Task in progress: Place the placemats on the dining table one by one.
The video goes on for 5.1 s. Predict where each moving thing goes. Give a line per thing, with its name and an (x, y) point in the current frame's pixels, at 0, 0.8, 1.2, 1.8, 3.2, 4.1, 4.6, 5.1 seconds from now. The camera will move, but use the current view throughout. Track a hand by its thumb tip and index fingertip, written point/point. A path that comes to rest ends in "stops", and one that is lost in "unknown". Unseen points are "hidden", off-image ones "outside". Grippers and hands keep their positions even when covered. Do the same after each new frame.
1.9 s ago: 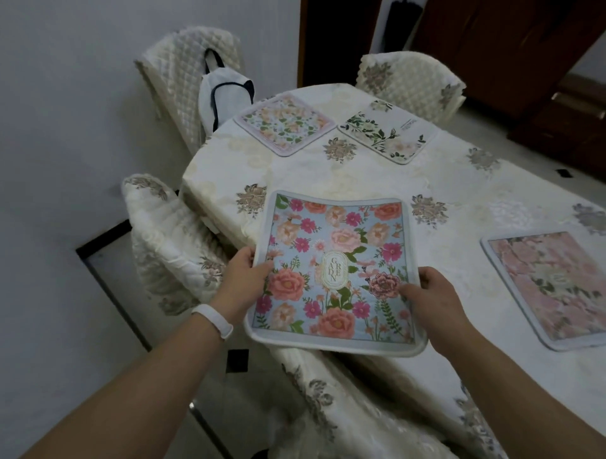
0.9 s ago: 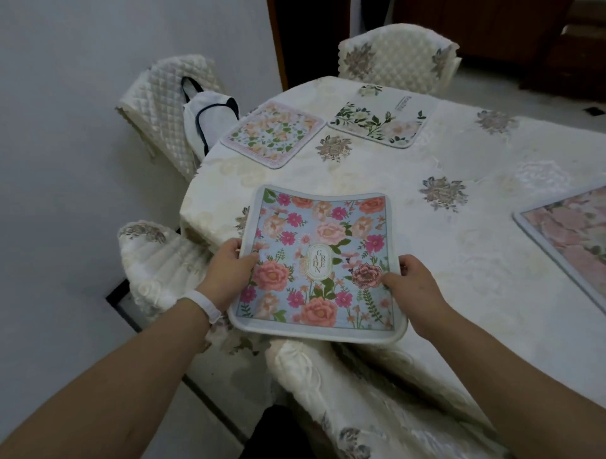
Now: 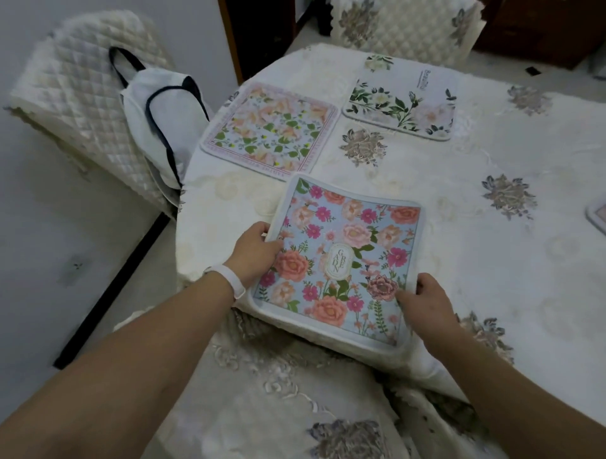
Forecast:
left hand: (282, 237)/(280, 235) (288, 237)/(283, 230) (314, 250)/(313, 227) (348, 214)/(353, 193) (322, 303)/(327, 276) (295, 278)/(284, 248) (398, 297)/(394, 272) (552, 356)/(519, 314)
right hand: (399, 287)/(400, 284) (399, 287)/(403, 283) (371, 261)/(388, 240) (350, 222)/(359, 199) (326, 313)/(337, 280) (412, 308)/(422, 288) (513, 332)/(514, 309) outside

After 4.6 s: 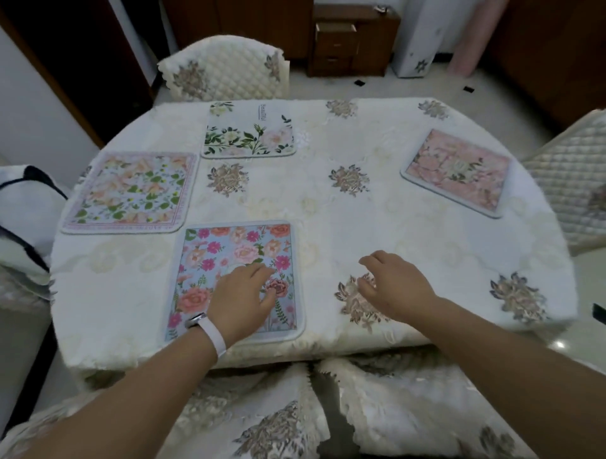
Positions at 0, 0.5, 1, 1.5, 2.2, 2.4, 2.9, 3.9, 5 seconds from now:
left hand: (274, 288)/(270, 270) (379, 280)/(360, 262) (486, 274)/(459, 255) (518, 263)/(490, 245) outside outside outside (529, 184)/(500, 181) (437, 151)/(420, 148)
right hand: (360, 276)/(360, 260) (453, 267)/(447, 247) (550, 265)/(533, 243) (600, 275)/(576, 257) outside outside outside (594, 165)/(573, 160) (517, 168)/(507, 162)

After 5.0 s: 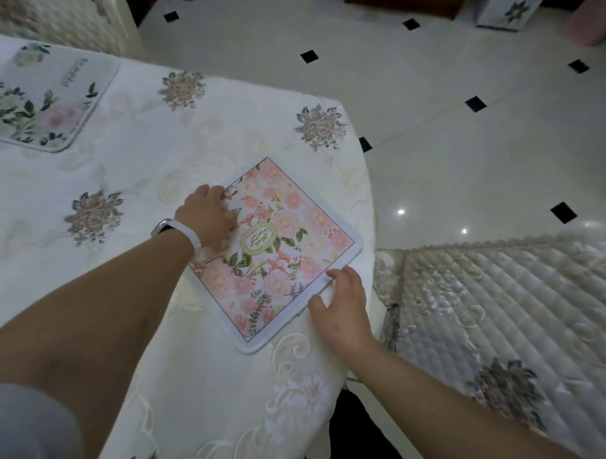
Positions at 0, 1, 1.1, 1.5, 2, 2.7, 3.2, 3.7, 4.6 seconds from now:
pink floral placemat: (262, 242) (266, 273) (266, 282) (269, 328) (310, 370) (364, 342) (307, 320) (265, 290) (259, 288)
left hand: (232, 212)/(223, 195) (199, 274)/(192, 276) (198, 284)/(190, 285) (188, 335)/(185, 332) (219, 377)/(222, 365) (284, 398)/(282, 392) (254, 398)/(250, 397) (240, 363)/(236, 358) (208, 382)/(201, 371)
right hand: (314, 293)/(327, 268) (328, 309)/(328, 301) (331, 317)/(331, 309) (347, 366)/(341, 346) (408, 430)/(403, 400) (470, 342)/(464, 331) (394, 277)/(391, 272) (318, 230)/(312, 222) (301, 241)/(298, 219)

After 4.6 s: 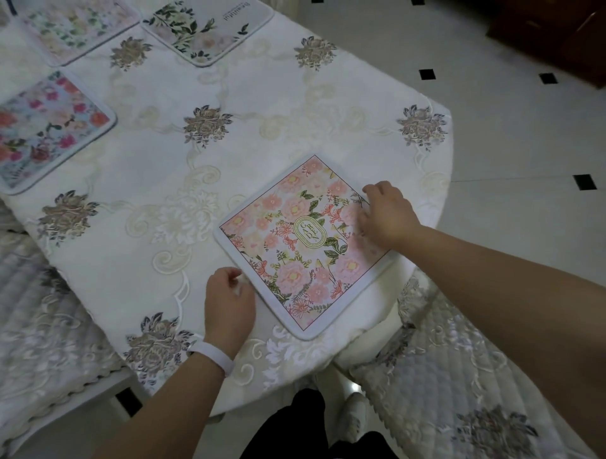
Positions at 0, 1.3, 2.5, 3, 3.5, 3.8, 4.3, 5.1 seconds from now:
left hand: (243, 282)/(241, 271) (254, 206)/(238, 183) (324, 319)/(285, 280) (336, 279)/(321, 235) (284, 222)/(267, 193) (260, 244)/(242, 217) (302, 262)/(302, 239) (395, 366)/(378, 317)
right hand: (364, 211)/(369, 193) (283, 178)/(289, 152) (353, 280)/(369, 244) (330, 264)/(330, 235) (359, 221)/(367, 195) (387, 239)/(400, 215) (402, 259)/(409, 238) (508, 365)/(507, 320)

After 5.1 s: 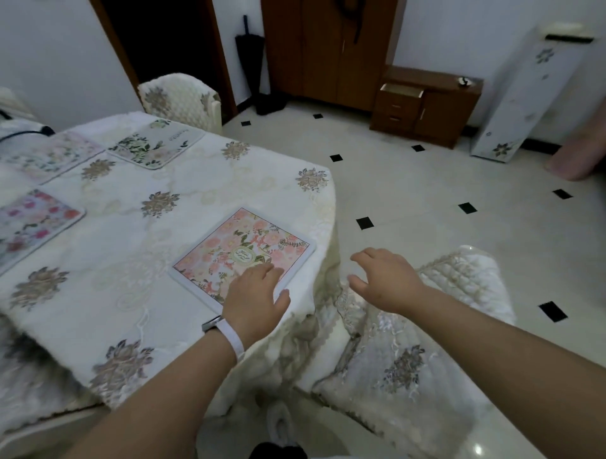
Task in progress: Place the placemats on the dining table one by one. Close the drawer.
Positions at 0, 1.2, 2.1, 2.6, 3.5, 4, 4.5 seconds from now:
left hand: (285, 290)/(278, 274) outside outside outside (532, 100)/(518, 104) (496, 79)/(484, 83) (477, 52)/(466, 56)
right hand: (349, 273)/(351, 256) outside outside outside (583, 90)/(577, 91) (539, 73)/(535, 73) (508, 55)/(503, 56)

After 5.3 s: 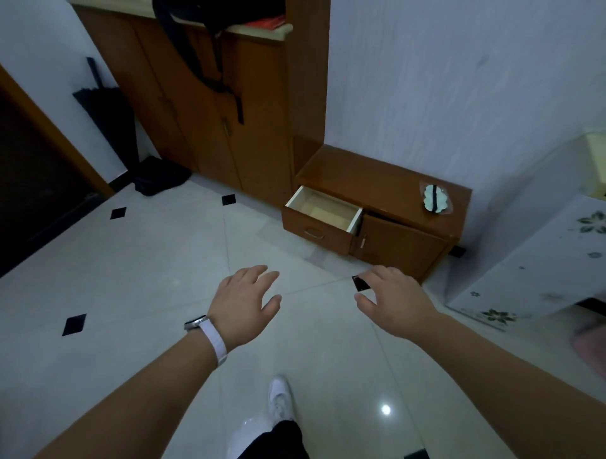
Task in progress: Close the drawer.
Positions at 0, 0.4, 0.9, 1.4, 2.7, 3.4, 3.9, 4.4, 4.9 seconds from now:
wooden drawer: (322, 220) (322, 220) (322, 220) (322, 220) (322, 220) (322, 218) (325, 214) (328, 208) (329, 207)
left hand: (277, 297)/(272, 279) (247, 214)/(249, 204) (260, 182)/(262, 179) (278, 147)/(277, 147) (298, 213)/(302, 210) (305, 218)/(309, 211) (309, 211)/(313, 202) (311, 207)/(318, 195) (314, 203)/(320, 189)
right hand: (356, 293)/(359, 276) (316, 219)/(325, 209) (317, 197)/(326, 193) (324, 162)/(329, 161) (321, 220)/(328, 221) (323, 226)/(332, 223) (327, 217)/(337, 210) (330, 204)/(344, 192) (332, 205)/(347, 193)

